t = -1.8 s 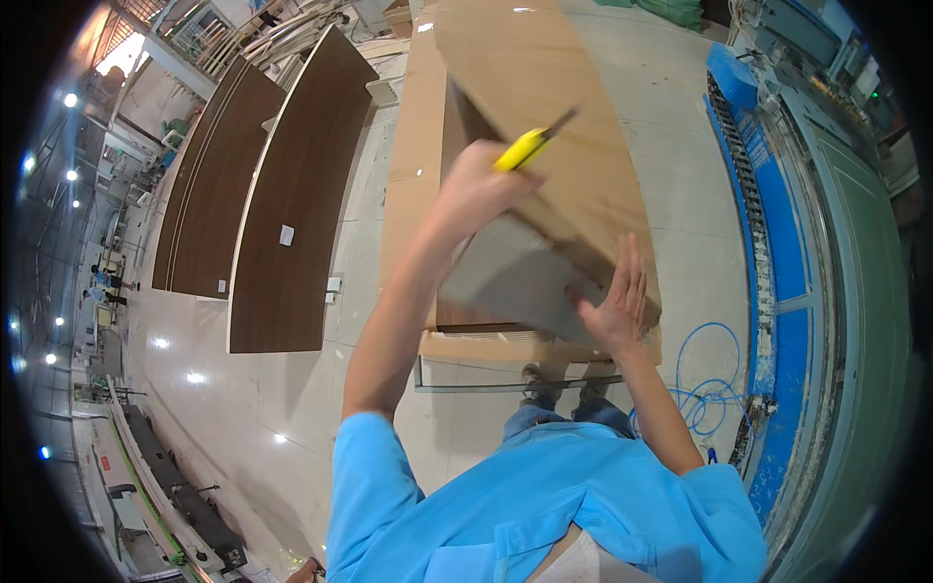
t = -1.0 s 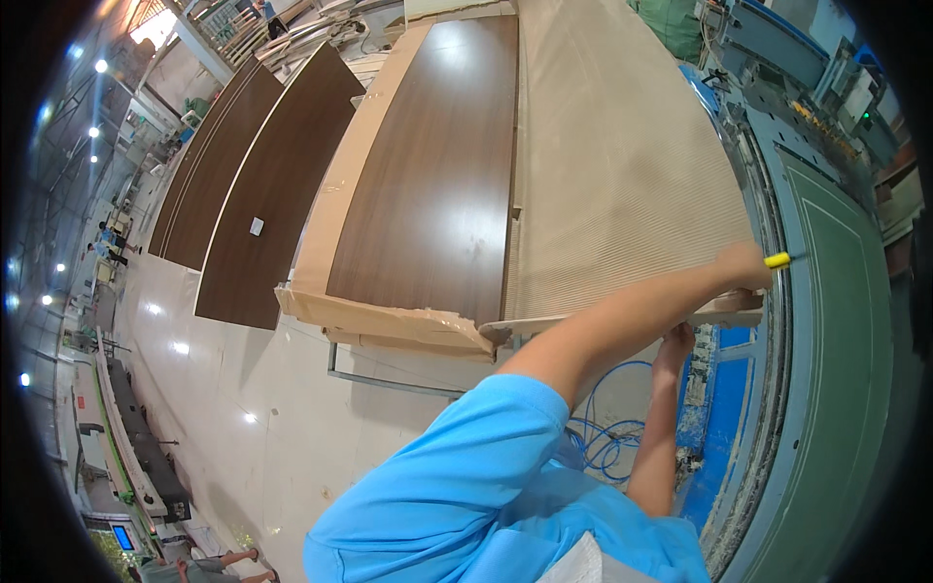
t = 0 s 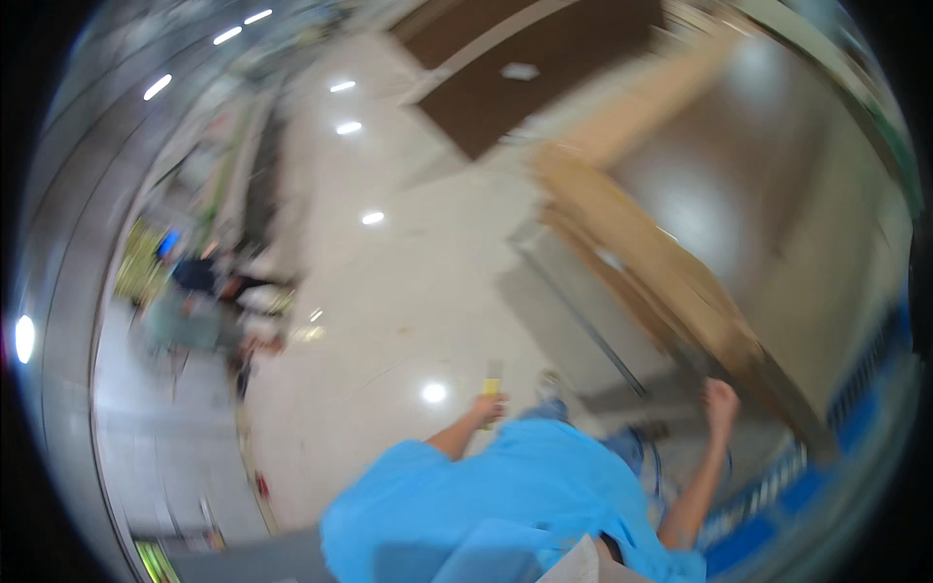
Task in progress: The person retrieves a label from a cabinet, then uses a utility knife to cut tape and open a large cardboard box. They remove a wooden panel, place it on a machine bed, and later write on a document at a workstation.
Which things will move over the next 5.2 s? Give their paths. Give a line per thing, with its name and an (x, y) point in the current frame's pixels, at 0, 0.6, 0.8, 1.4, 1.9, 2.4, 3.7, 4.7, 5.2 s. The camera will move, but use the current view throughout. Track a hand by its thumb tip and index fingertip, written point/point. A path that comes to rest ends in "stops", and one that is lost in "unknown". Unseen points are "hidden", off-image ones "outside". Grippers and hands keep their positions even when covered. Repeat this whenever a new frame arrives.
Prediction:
yellow utility knife: (491, 388) (367, 329) (347, 261) (467, 220) (475, 200) (434, 203) (521, 81) (318, 250) (257, 370)
large brown cardboard wrapping: (685, 277) (588, 193) (574, 194) (602, 165) (607, 138) (572, 113) (593, 92) (568, 169) (568, 169)
left hand: (503, 393)/(503, 399) (363, 316)/(372, 320) (345, 257)/(356, 255) (465, 223)/(477, 221) (481, 198)/(488, 202) (439, 200)/(444, 204) (525, 83)/(529, 91) (325, 248)/(325, 259) (262, 371)/(263, 375)
right hand: (712, 382)/(711, 386) (682, 284)/(698, 290) (644, 338)/(658, 342) (625, 271)/(626, 285) (579, 211)/(579, 222) (513, 156)/(515, 157) (542, 128)/(546, 139) (334, 247)/(342, 248) (330, 264)/(331, 263)

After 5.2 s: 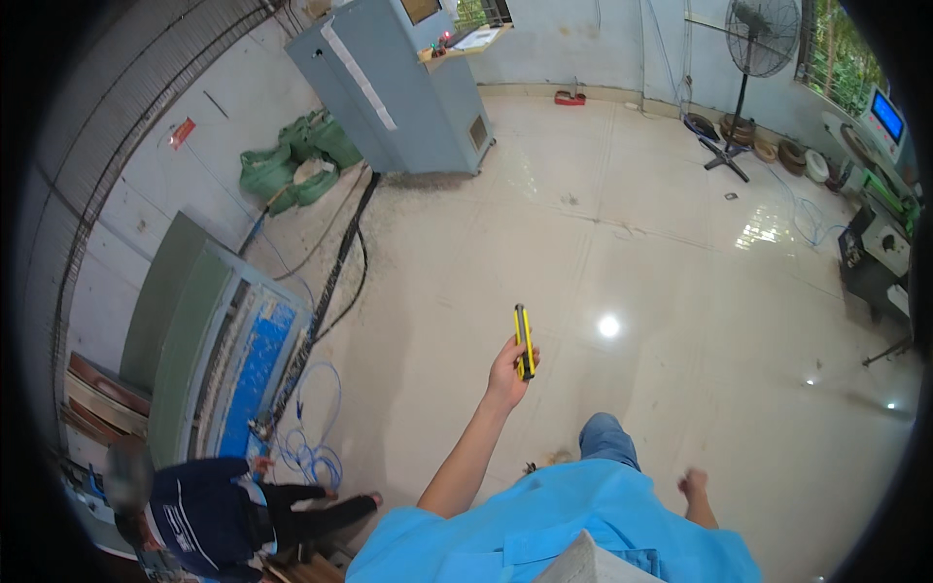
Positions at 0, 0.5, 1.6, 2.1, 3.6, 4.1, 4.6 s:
yellow utility knife: (523, 341) (483, 113) (456, 51) (456, 51) (456, 51) hidden hidden
left hand: (522, 345)/(529, 332) (482, 111)/(477, 109) (454, 66)/(446, 68) (561, 160)/(559, 163) (555, 164)/(557, 168) (523, 227)/(526, 233) (542, 342)/(544, 347)
right hand: (689, 468)/(688, 471) (635, 248)/(635, 253) (497, 36)/(492, 28) (495, 36)/(490, 32) (496, 34)/(493, 34) (480, 160)/(483, 162) (367, 277)/(371, 277)

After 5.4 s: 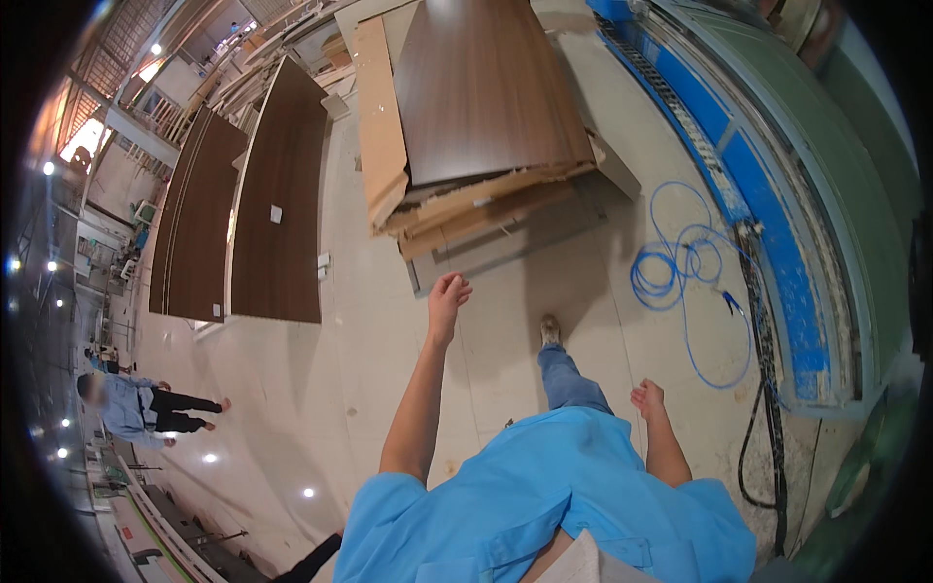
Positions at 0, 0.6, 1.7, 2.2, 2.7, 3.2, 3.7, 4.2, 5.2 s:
dark brown wooden panel: (481, 73) (477, 79) (523, 60) (587, 85) (673, 160) (785, 264) (838, 337) (865, 311) (888, 300)
left hand: (458, 280)/(462, 277) (417, 203)/(425, 211) (417, 220)/(439, 230) (434, 298)/(463, 273) (516, 405)/(537, 385) (589, 495)/(594, 475) (663, 523)/(669, 500) (758, 513)/(752, 489) unknown
right hand: (643, 377)/(639, 382) (519, 184)/(517, 204) (605, 182)/(589, 200) (696, 250)/(667, 263) (767, 338)/(740, 341) (804, 416)/(780, 419) (845, 438)/(832, 434) (862, 405)/(850, 403) (878, 365)/(867, 365)

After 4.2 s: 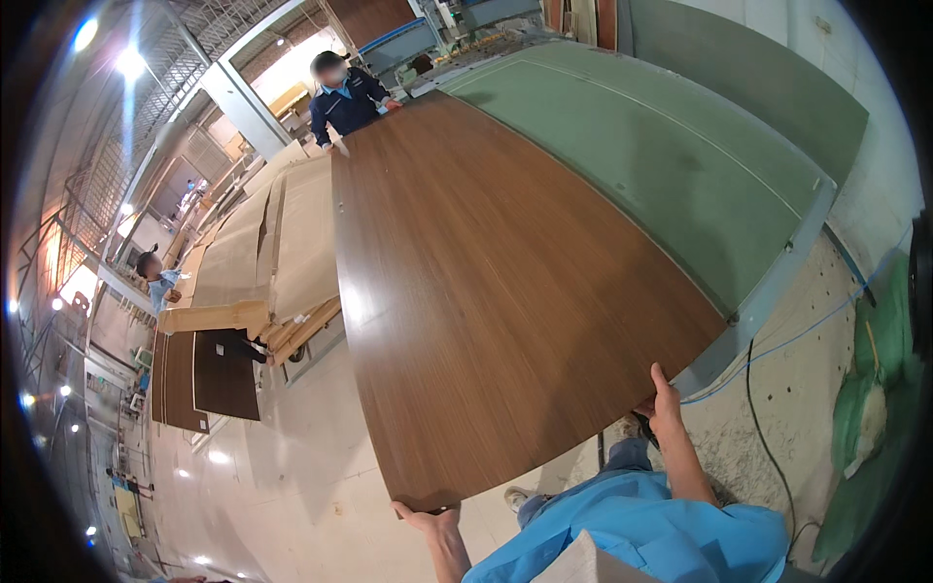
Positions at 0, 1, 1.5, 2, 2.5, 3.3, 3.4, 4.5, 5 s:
dark brown wooden panel: (481, 262) (521, 223) (541, 158) (724, 122) (717, 62) (704, 56) (699, 54) (708, 62) (707, 75)
left hand: (390, 507)/(412, 489) (483, 435)/(492, 414) (731, 150)/(642, 141) (812, 22)/(795, 24) (797, 146)/(779, 124) (718, 268)/(728, 264) (714, 274)/(724, 268) (726, 264)/(735, 260) (737, 250)/(742, 252)
right hand: (657, 366)/(650, 370) (706, 290)/(688, 302) (723, 270)/(705, 280) (806, 109)/(783, 101) unknown

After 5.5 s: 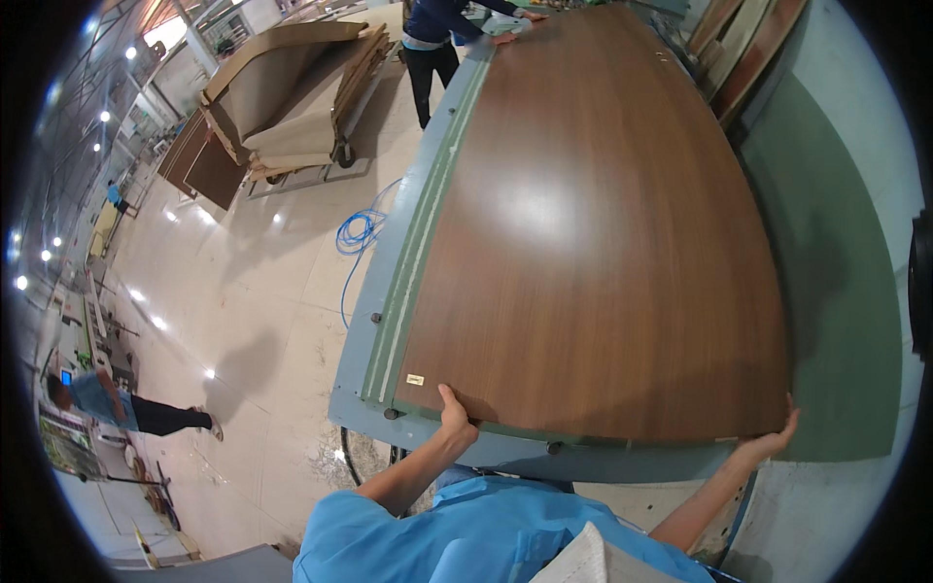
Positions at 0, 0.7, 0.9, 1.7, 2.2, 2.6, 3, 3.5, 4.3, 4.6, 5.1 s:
dark brown wooden panel: (598, 211) (567, 209) (560, 212) (523, 275) (518, 312) (513, 322) (512, 281) (498, 274) (553, 271) (539, 271) (613, 231)
left hand: (442, 383)/(459, 393) (399, 381)/(416, 384) (396, 383)/(418, 383) (380, 350)/(375, 351) (393, 342)/(380, 347) (385, 345)/(368, 345) (378, 377)/(364, 377) (381, 385)/(368, 381) (376, 406)/(367, 400) (376, 497)/(379, 498) (350, 516)/(358, 519)
right hand: (797, 412)/(787, 392) (714, 433)/(702, 419) (706, 438)/(696, 425) (760, 387)/(762, 384) (686, 367)/(697, 383) (681, 374)/(696, 386) (675, 401)/(690, 411) (681, 397)/(698, 408) (688, 392)/(701, 405) (676, 395)/(694, 406) (405, 342)/(434, 320)

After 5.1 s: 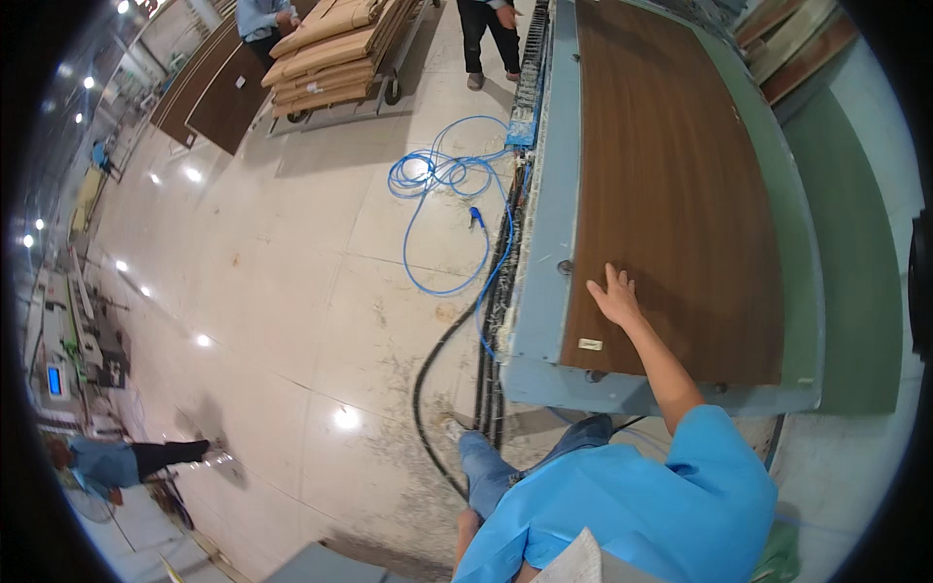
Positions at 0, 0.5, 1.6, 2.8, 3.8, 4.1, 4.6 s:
left hand: (468, 502)/(473, 503) (335, 396)/(339, 397) (419, 154)/(420, 155) (442, 22)/(440, 26) (420, 19)/(423, 22) (426, 37)/(430, 40) (392, 30)/(395, 31)
right hand: (593, 287)/(616, 264) (567, 299)/(608, 270) (449, 120)/(460, 127) (526, 38)/(531, 46) (540, 31)/(539, 38) (516, 29)/(518, 33) (462, 7)/(462, 11)

